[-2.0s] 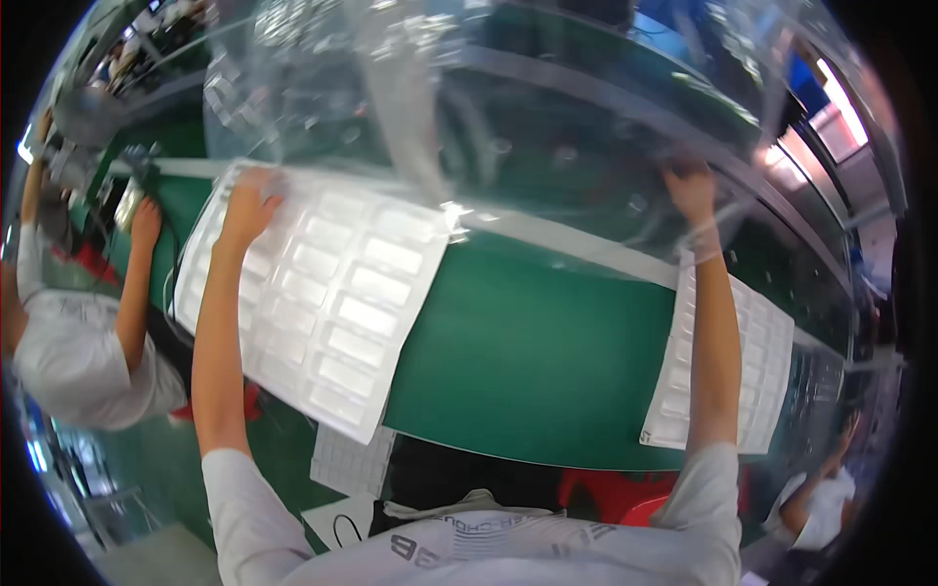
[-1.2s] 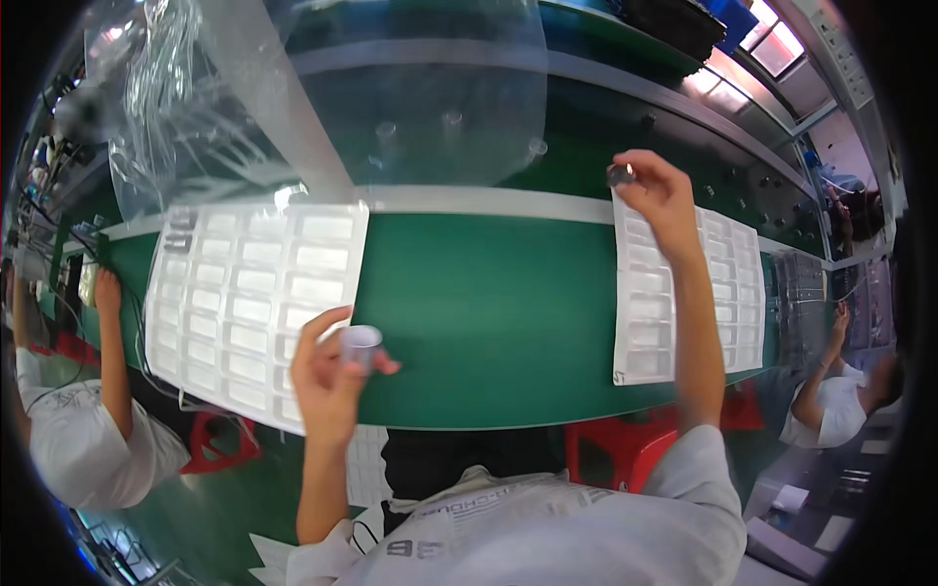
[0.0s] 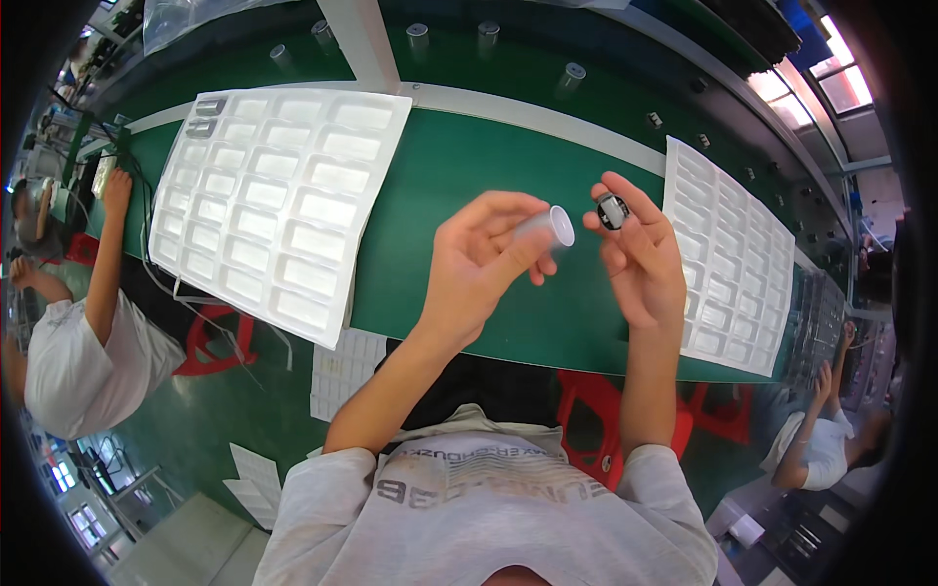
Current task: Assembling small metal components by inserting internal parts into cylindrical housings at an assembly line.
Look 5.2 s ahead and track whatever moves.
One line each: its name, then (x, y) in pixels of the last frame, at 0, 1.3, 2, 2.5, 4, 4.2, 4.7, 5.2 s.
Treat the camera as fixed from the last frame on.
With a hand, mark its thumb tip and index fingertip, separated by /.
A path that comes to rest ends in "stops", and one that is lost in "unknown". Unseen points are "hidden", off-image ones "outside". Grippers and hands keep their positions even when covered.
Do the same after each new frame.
silver cylindrical housing: (547, 229) (531, 247) (547, 229) (567, 230) (631, 59) (626, 58) (605, 52) (548, 40)
silver cylindrical housing: (207, 127) (207, 127) (207, 127) (207, 127) (207, 127) (207, 127) (194, 117) (466, 205)
dark gray capped insert: (611, 212) (565, 236) (566, 209) (573, 215) hidden hidden hidden hidden
dark gray capped insert: hidden hidden hidden hidden hidden hidden (575, 87) (578, 137)
left hand: (543, 233)/(544, 210) (543, 263)/(554, 209) (547, 243)/(549, 215) (544, 246)/(564, 221) (226, 147)/(227, 137) (203, 132)/(202, 119) (205, 125)/(196, 111) (462, 231)/(461, 175)
right hand: (637, 220)/(611, 182) (570, 252)/(577, 215) (531, 257)/(567, 191) (544, 243)/(562, 200) (614, 61)/(629, 51) (605, 61)/(619, 49) (569, 97)/(571, 76) (596, 155)/(584, 122)

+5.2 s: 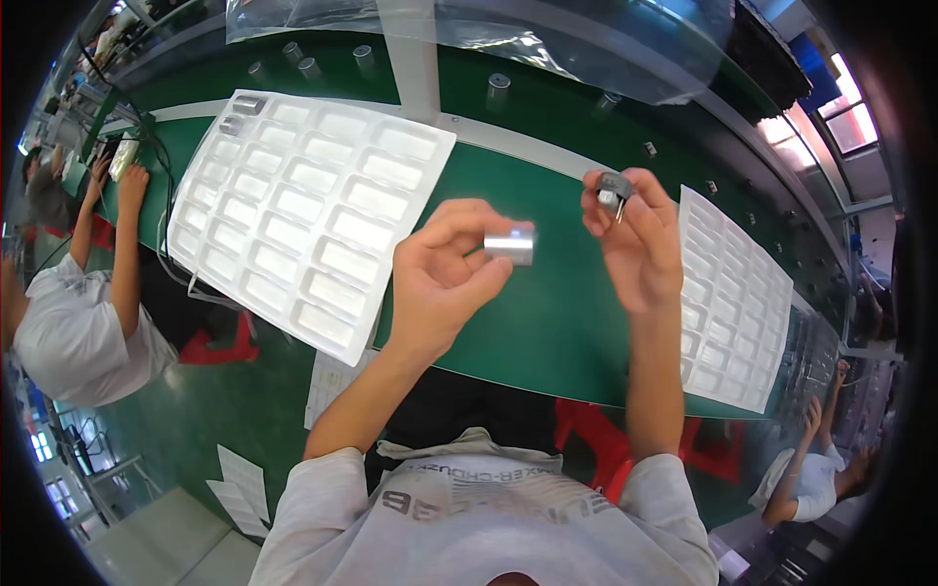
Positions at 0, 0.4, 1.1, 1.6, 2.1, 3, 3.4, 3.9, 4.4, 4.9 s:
silver cylindrical housing: (509, 245) (539, 257) (541, 268) (547, 289) (564, 293) (559, 315) (559, 269) (583, 182) hidden hidden
dark gray capped insert: (613, 192) (604, 234) (594, 257) (576, 282) (588, 286) (576, 314) (578, 270) (600, 182) hidden hidden
left hand: (502, 268)/(507, 217) (536, 262)/(531, 211) (534, 291)/(546, 247) (545, 312)/(549, 263) (555, 318)/(560, 276) (547, 329)/(555, 289) (559, 288)/(558, 236) (547, 252)/(525, 182) (387, 277)/(387, 234) (317, 243)/(318, 219)
right hand: (628, 210)/(618, 179) (618, 255)/(612, 207) (586, 281)/(602, 239) (573, 305)/(585, 264) (577, 306)/(592, 271) (576, 315)/(559, 285) (598, 279)/(573, 254) (614, 187)/(615, 166) (598, 115)/(604, 90) (595, 62)/(594, 49)

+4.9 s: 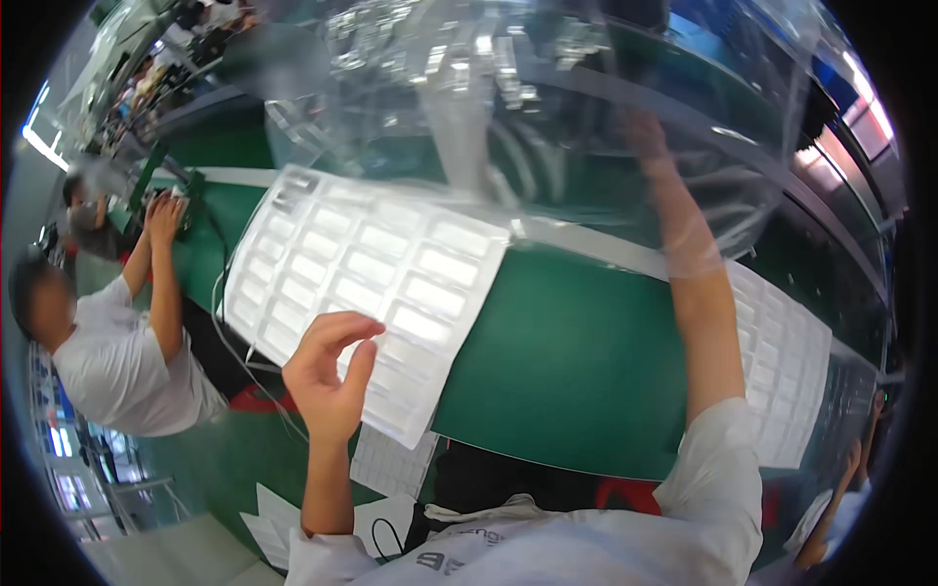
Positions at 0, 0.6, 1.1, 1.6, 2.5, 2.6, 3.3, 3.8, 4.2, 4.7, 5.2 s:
silver cylindrical housing: (283, 201) (283, 201) (283, 201) (283, 201) (283, 201) (283, 201) (283, 201) (283, 201) (283, 201) (290, 192) (438, 352)
dark gray capped insert: hidden hidden (623, 265) (608, 352) stops
dark gray capped insert: hidden hidden hidden hidden hidden hidden hidden hidden (680, 304) (708, 349) (636, 385)
left hand: (368, 345)/(368, 325) (363, 350)/(366, 339) (426, 358)/(427, 344) (537, 382)/(549, 361) (530, 380)/(539, 365) (528, 378)/(535, 365) (524, 378)/(532, 367) (537, 375)/(544, 365) (484, 383)/(489, 369) (287, 198)/(291, 183) (459, 365)/(427, 337)
right hand: (622, 120)/(620, 105) (648, 191)/(653, 178) (615, 280)/(614, 262) (715, 255)/(732, 236) (746, 246)/(746, 240) (742, 241)/(741, 235) (673, 172)/(674, 159) (666, 249)/(662, 227) (684, 313)/(681, 292) (697, 359)/(714, 334) (631, 402)/(639, 376)

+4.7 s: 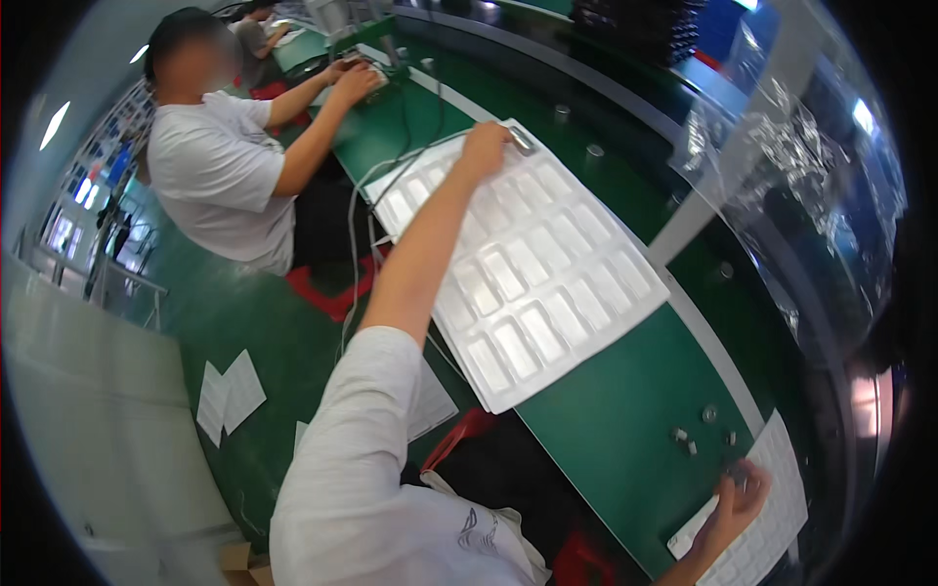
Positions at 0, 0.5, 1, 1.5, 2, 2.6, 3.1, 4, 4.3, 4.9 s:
silver cylindrical housing: (503, 146) (572, 356) (597, 468) (669, 458) (684, 476) (679, 477) (685, 475) (694, 466) (693, 478) (693, 429)
dark gray capped insert: (739, 475) (683, 469) (671, 469) (690, 455) (682, 461) (666, 467) (664, 469) (671, 450) (664, 461) hidden
left hand: (497, 149)/(508, 141) (592, 370)/(587, 333) (615, 461)/(618, 447) (627, 454)/(656, 422) (631, 468)/(661, 439) (626, 465)/(653, 445) (634, 474)/(654, 448) (636, 474)/(653, 452) (640, 464)/(651, 457) (657, 426)/(666, 393)
right hand: (728, 477)/(748, 467) (672, 479)/(689, 463) (671, 479)/(678, 464) (690, 469)/(709, 437) (675, 475)/(698, 451) (657, 480)/(676, 463) (653, 481)/(670, 471) (634, 477)/(678, 444) (639, 468)/(672, 451) (666, 431)/(697, 405)

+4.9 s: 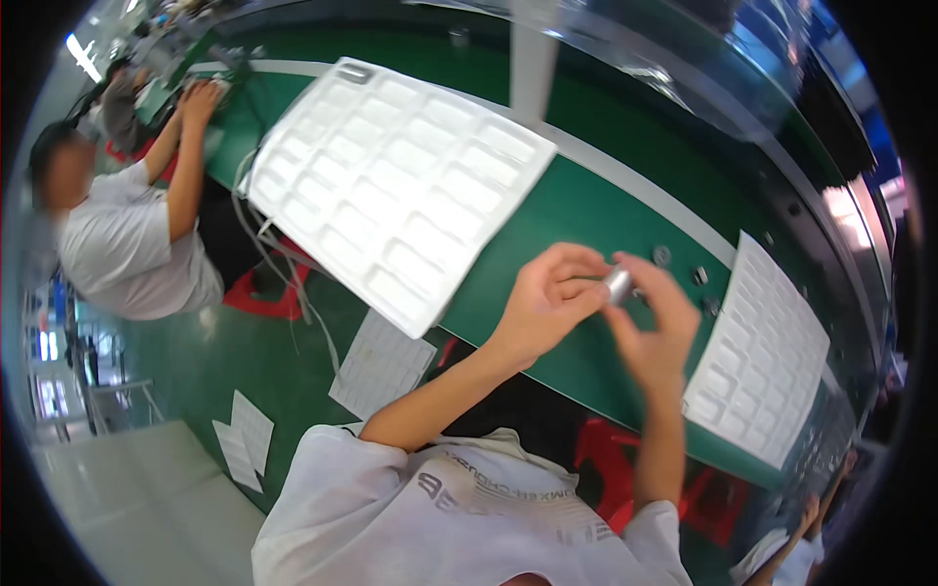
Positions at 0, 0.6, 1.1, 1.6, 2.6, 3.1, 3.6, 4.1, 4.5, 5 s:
silver cylindrical housing: (617, 284) (615, 174) (603, 92) stops
silver cylindrical housing: (359, 75) (371, 83) (380, 140) (590, 282) (596, 322) (602, 326) (609, 325) (613, 328) (621, 320) (606, 303)
dark gray capped insert: (661, 255) (661, 255) (661, 255) (664, 277) (621, 321) (622, 320) (627, 313) (626, 319) (619, 298) hidden
left hand: (598, 291)/(595, 252) (360, 82)/(373, 76) (384, 138)/(403, 123) (577, 282)/(596, 261) (581, 281)/(605, 307) (589, 304)/(603, 301) (591, 303)/(606, 301) (591, 301)/(609, 305) (591, 294)/(615, 309) (586, 285)/(601, 292)
right hand: (616, 293)/(637, 254) (683, 183)/(693, 153) (688, 264)/(695, 248) (670, 290)/(667, 259) (614, 348)/(631, 305) (619, 339)/(627, 308) (619, 329)/(630, 304) (615, 343)/(633, 319) (603, 320)/(620, 291) (602, 321)/(609, 282)

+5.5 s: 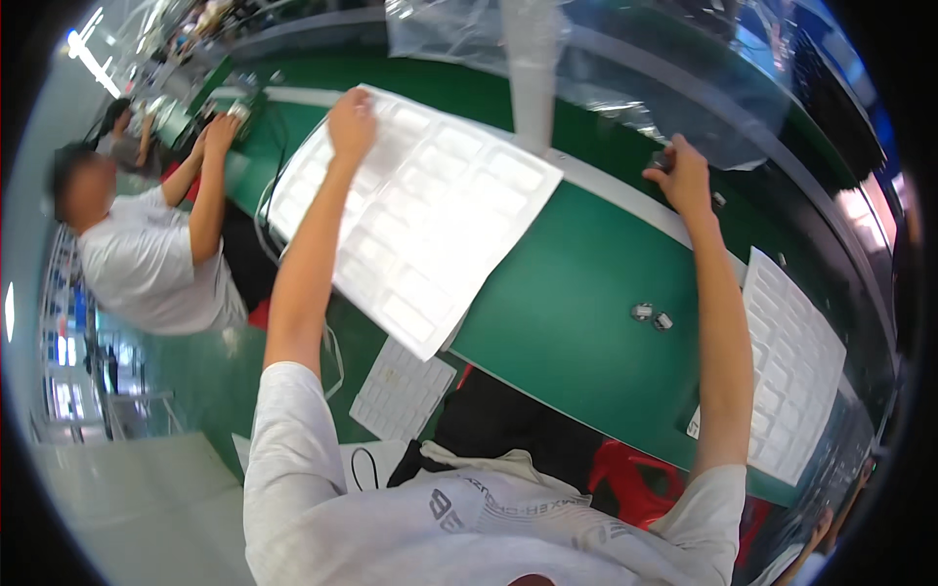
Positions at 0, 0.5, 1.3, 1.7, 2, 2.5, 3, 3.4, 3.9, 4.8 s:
silver cylindrical housing: (661, 161) (600, 141) stops
silver cylindrical housing: (362, 101) (347, 96) (620, 318) (626, 325) (621, 324) (623, 334) (629, 350) (632, 353) (642, 360) (672, 426)
dark gray capped insert: hidden (733, 157) (698, 265) (672, 288) (671, 294) (648, 321) (645, 329) (640, 339) (640, 351) hidden
left hand: (368, 105)/(368, 94) (362, 94)/(360, 89) (607, 328)/(613, 274) (603, 304)/(621, 282) (605, 304)/(622, 265) (604, 334)/(593, 283) (607, 348)/(600, 296) (604, 360)/(595, 319) (610, 370)/(600, 341) (616, 400)/(642, 397)
right hand: (648, 173)/(668, 154) (722, 156)/(727, 141) (704, 287)/(702, 245) (690, 305)/(693, 275) (679, 315)/(682, 269) (639, 337)/(660, 301) (635, 346)/(664, 307) (627, 360)/(646, 324) (626, 370)/(643, 333) (615, 392)/(647, 367)

